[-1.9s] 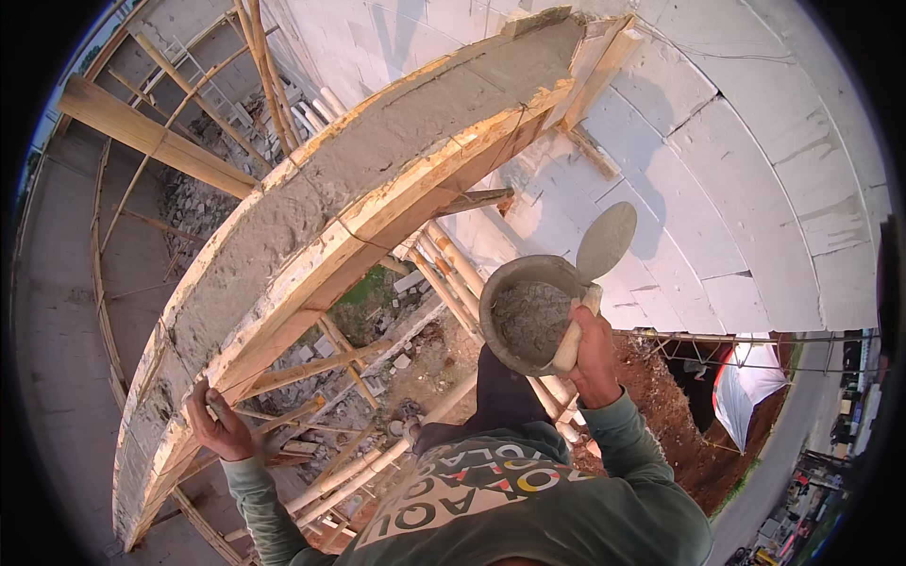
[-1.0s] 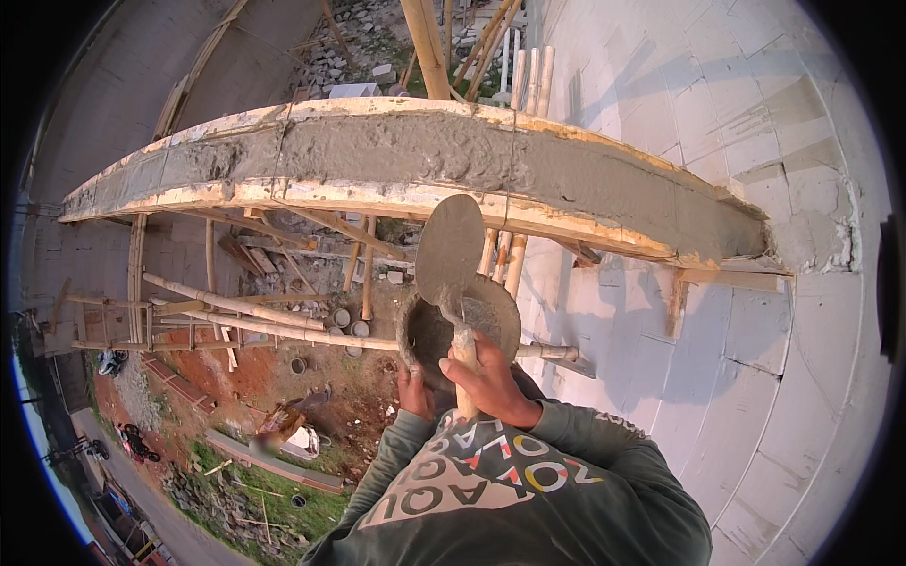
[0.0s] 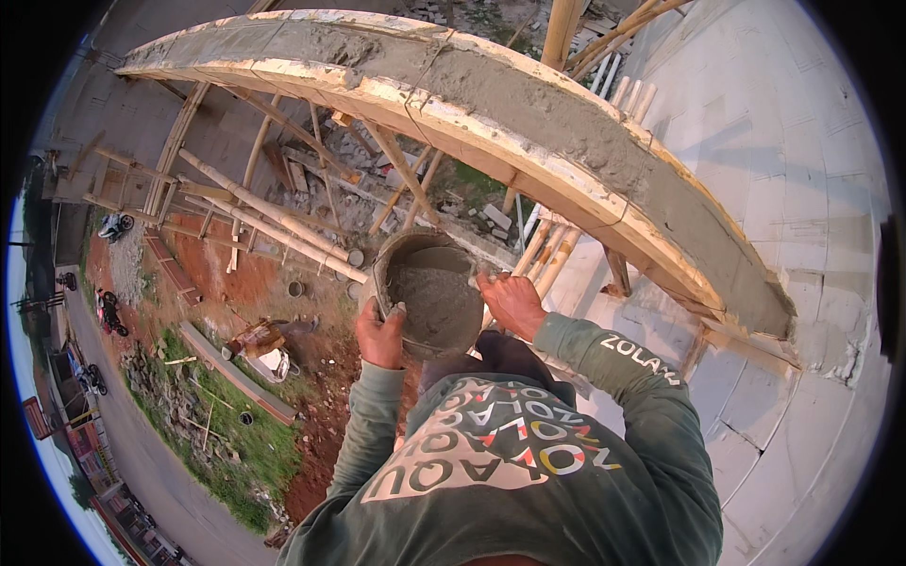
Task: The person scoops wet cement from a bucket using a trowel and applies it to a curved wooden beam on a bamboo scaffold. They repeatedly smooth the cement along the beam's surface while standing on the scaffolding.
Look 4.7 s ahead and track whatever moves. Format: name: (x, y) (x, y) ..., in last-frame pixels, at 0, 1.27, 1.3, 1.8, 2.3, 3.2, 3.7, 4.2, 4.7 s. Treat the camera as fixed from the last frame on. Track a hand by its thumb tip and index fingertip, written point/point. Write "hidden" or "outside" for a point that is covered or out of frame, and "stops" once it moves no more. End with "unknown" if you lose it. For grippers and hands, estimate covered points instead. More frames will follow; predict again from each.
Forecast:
round cement bucket: (429, 291) (340, 208) (343, 214) (381, 231) (428, 249) (451, 257) (403, 254) (396, 253) (395, 245)
wooden-handled trowel: (453, 272) (389, 31) (389, 28) (416, 210) (446, 250) (701, 167) (679, 206) (675, 242) (700, 243)
left hand: (401, 306)/(397, 291) (309, 225)/(302, 215) (313, 230)/(305, 219) (348, 250)/(343, 229) (387, 265)/(385, 246) (405, 271)/(397, 247) (361, 270)/(354, 254) (355, 264)/(348, 251) (356, 252)/(349, 240)
right hand: (492, 296)/(492, 281) (424, 76)/(429, 59) (426, 79)/(430, 57) (461, 224)/(452, 197) (497, 279)/(490, 277) (697, 247)/(704, 236) (681, 241)/(662, 236) (683, 284)/(668, 287) (695, 304)/(705, 288)

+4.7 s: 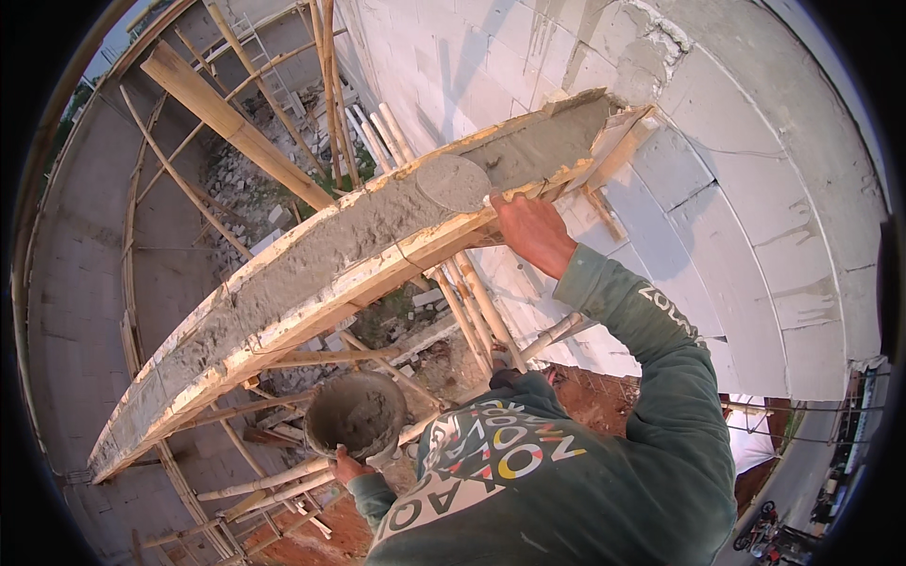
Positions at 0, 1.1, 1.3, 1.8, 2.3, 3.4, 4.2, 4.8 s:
round cement bucket: (355, 416) (361, 422) (361, 419) (360, 415) (365, 410) (371, 417) (370, 423) (371, 426)
wooden-handled trowel: (463, 190) (530, 156) (471, 161) (521, 150) (527, 157) (465, 186) (392, 221) (360, 235)
left hand: (341, 445)/(332, 443) (348, 452)/(339, 447) (346, 447)/(337, 443) (344, 445)/(337, 442) (348, 442)/(339, 437) (357, 447)/(346, 440) (356, 452)/(347, 447) (360, 456)/(348, 451)
right hand: (513, 219)/(506, 200) (549, 185)/(551, 182) (506, 181)/(508, 183) (542, 167)/(536, 175) (559, 179)/(557, 177) (499, 209)/(502, 210) (447, 229)/(449, 227) (401, 248)/(409, 244)

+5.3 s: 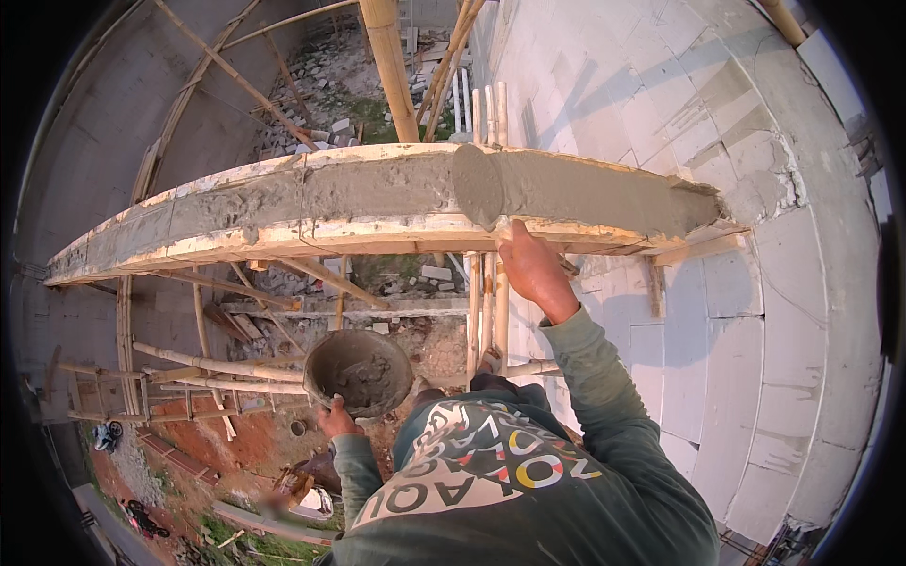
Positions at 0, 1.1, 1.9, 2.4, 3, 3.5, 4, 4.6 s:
round cement bucket: (358, 374) (365, 353) (365, 351) (363, 346) (352, 354) (287, 339) (322, 442) (357, 485)
wooden-handled trowel: (483, 197) (445, 201) (456, 189) (381, 300) (379, 362) (277, 211) (248, 202) (248, 203)
left hand: (338, 398)/(325, 388) (339, 375)/(327, 365) (343, 378)/(332, 368) (339, 371)/(331, 359) (321, 373)/(315, 360) (274, 382)/(262, 373) (319, 466)/(309, 465) (363, 511)/(355, 513)
right hand: (505, 238)/(515, 234) (487, 236)/(490, 232) (488, 226)/(494, 221) (436, 298)/(424, 281) (425, 355)/(417, 343) (328, 211)/(325, 198) (286, 220)/(278, 199) (283, 192)/(279, 175)

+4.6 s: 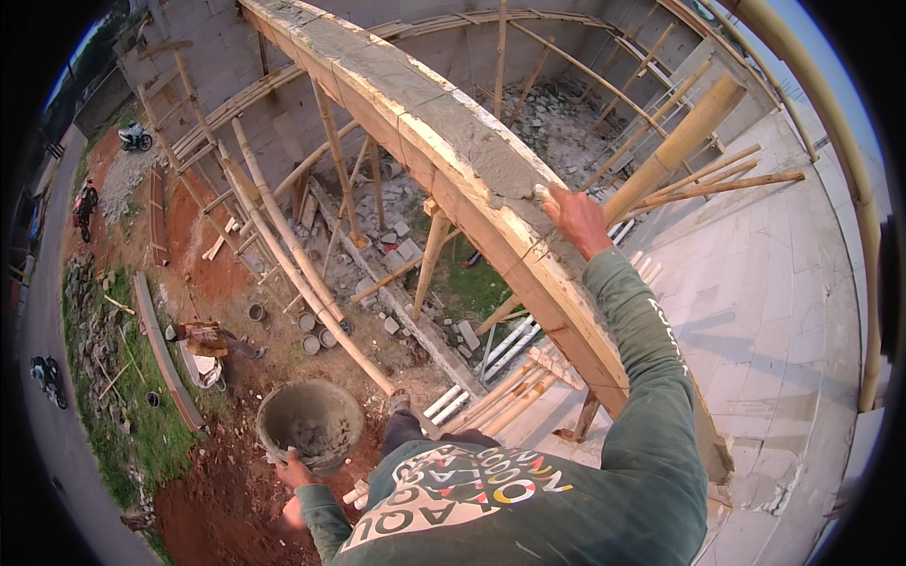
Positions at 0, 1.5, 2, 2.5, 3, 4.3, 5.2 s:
round cement bucket: (310, 426) (317, 415) (324, 404) (322, 403) (311, 410) (503, 361) (436, 359)
wooden-handled trowel: (515, 177) (542, 205) (610, 278) (507, 195) (488, 169) (562, 360) (672, 382)
left hand: (292, 448)/(280, 441) (295, 435)/(284, 431) (301, 429)/(289, 422) (297, 429)/(288, 421) (288, 424)/(267, 420) (465, 357)/(467, 341) (404, 355)/(400, 335)
right hand: (547, 205)/(554, 190) (578, 234)/(585, 227) (628, 313)/(637, 307) (540, 222)/(542, 223) (494, 200)/(490, 203) (595, 410)/(594, 395) (661, 419)/(661, 417)

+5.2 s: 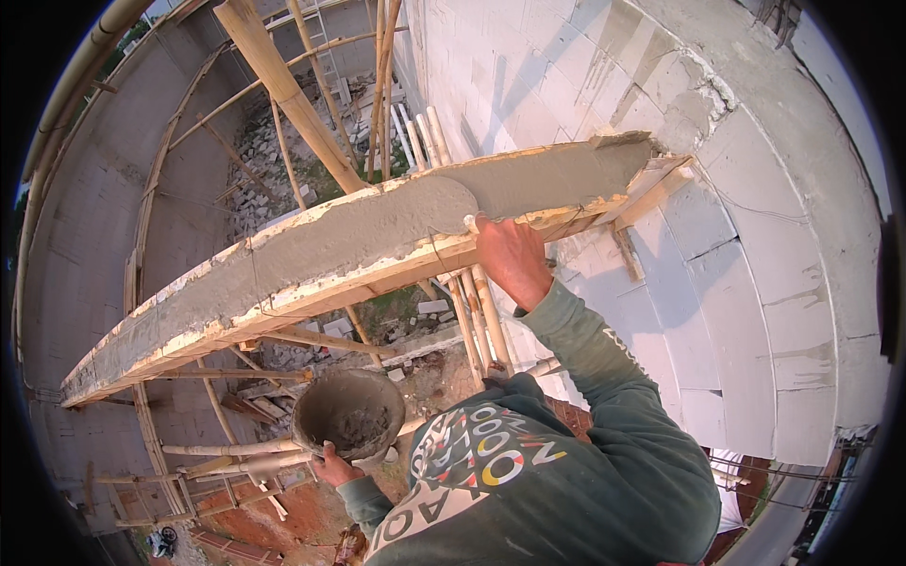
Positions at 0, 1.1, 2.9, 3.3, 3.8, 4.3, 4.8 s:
round cement bucket: (348, 416) (407, 352) (372, 412) (369, 410) (368, 425) (366, 413) (363, 438)
wooden-handled trowel: (447, 208) (442, 334) (572, 188) (616, 156) (604, 141) (490, 193) (525, 192)
left hand: (329, 444)/(317, 436) (370, 382)/(361, 368) (347, 441)/(338, 435) (347, 440)/(336, 433) (346, 454)/(334, 445) (345, 448)/(335, 441) (350, 472)/(338, 465)
right hand: (487, 236)/(488, 232) (495, 337)/(490, 327) (603, 209)/(605, 216) (608, 157)/(603, 160) (603, 147)/(598, 147) (474, 201)/(466, 208) (536, 218)/(531, 228)

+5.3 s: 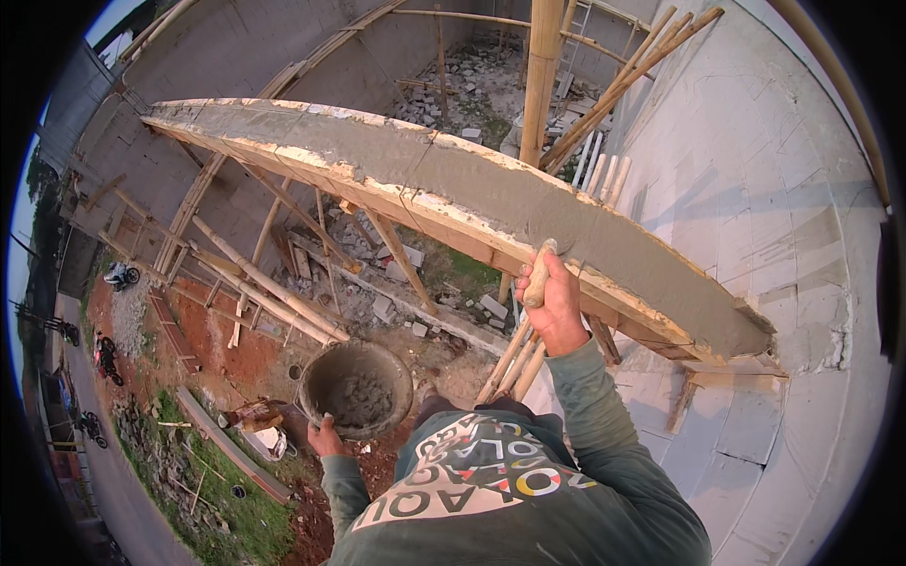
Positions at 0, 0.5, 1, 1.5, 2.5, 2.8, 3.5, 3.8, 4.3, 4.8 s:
round cement bucket: (355, 389) (352, 460) (355, 455) (338, 423) (292, 424) (250, 395) (186, 298) (153, 248) (165, 193) (172, 176)
wooden-handled trowel: (553, 235) (356, 158) (343, 148) (375, 76) (368, 79) (369, 79) (432, 69) (472, 75) (194, 113) (193, 194)
left hand: (329, 417)/(321, 408) (341, 484)/(332, 481) (344, 482)/(337, 480) (327, 457)/(320, 454) (282, 453)/(279, 455) (237, 426)/(234, 425) (170, 314)/(169, 314) (135, 262)/(134, 259) (156, 198)/(158, 197) (171, 177)/(167, 180)
right hand: (548, 250)/(532, 255) (341, 165)/(335, 172) (334, 163)/(332, 172) (373, 111)/(389, 108) (382, 104)/(400, 92) (383, 103)/(399, 92) (441, 100)/(450, 86) (473, 101)/(494, 89) (187, 138)/(192, 129) (189, 200)/(195, 198)

